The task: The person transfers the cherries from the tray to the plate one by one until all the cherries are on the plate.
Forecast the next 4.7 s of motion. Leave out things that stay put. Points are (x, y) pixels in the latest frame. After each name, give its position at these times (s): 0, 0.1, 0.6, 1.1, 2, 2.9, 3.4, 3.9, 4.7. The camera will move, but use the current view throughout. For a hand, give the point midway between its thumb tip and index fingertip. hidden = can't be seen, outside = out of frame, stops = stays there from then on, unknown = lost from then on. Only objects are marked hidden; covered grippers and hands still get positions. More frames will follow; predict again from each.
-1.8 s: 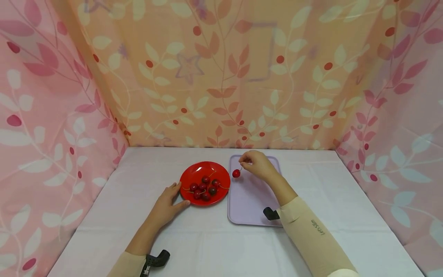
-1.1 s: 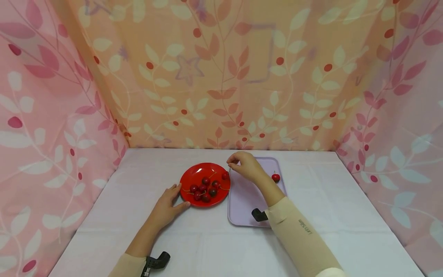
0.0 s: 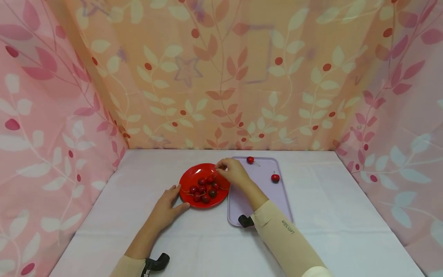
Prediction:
right hand: (215, 170) (216, 171) (220, 174) (226, 175) (248, 170) (275, 169) (278, 169) (273, 172) (273, 173)

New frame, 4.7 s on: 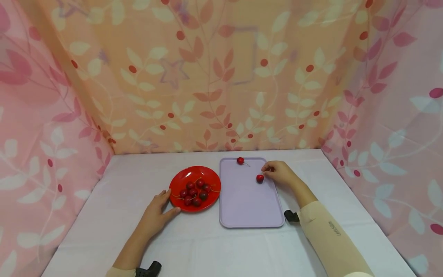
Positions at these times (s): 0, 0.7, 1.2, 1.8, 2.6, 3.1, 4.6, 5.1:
red cherry: (260, 178) (264, 177) (262, 175) (253, 173) (234, 171) (219, 170) (198, 181) (199, 178)
right hand: (263, 173) (265, 174) (263, 171) (253, 169) (234, 166) (219, 165) (200, 183) (201, 188)

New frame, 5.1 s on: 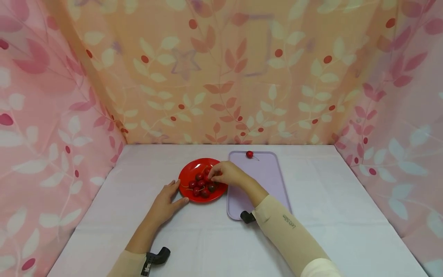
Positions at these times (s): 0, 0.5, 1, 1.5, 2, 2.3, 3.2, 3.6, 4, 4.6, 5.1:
right hand: (209, 180) (209, 180) (208, 180) (214, 175) (224, 168) (230, 164) (252, 155) (256, 154) (257, 157) stops

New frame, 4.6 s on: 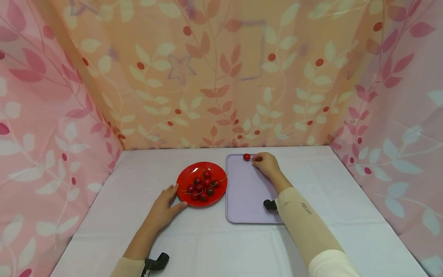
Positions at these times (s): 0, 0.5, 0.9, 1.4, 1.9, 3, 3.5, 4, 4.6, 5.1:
red cherry: (246, 157) (246, 158) (245, 160) (245, 161) (245, 162) (236, 164) (228, 162) (220, 166) (214, 175) (214, 175)
right hand: (252, 161) (253, 163) (253, 163) (253, 163) (251, 158) (237, 157) (228, 155) (221, 161) (216, 169) (215, 173)

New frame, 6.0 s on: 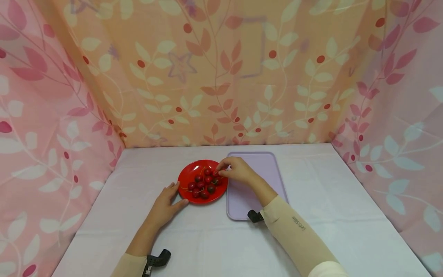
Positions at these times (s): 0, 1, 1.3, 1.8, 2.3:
right hand: (217, 172) (239, 176) (252, 177) (272, 178) (278, 174)

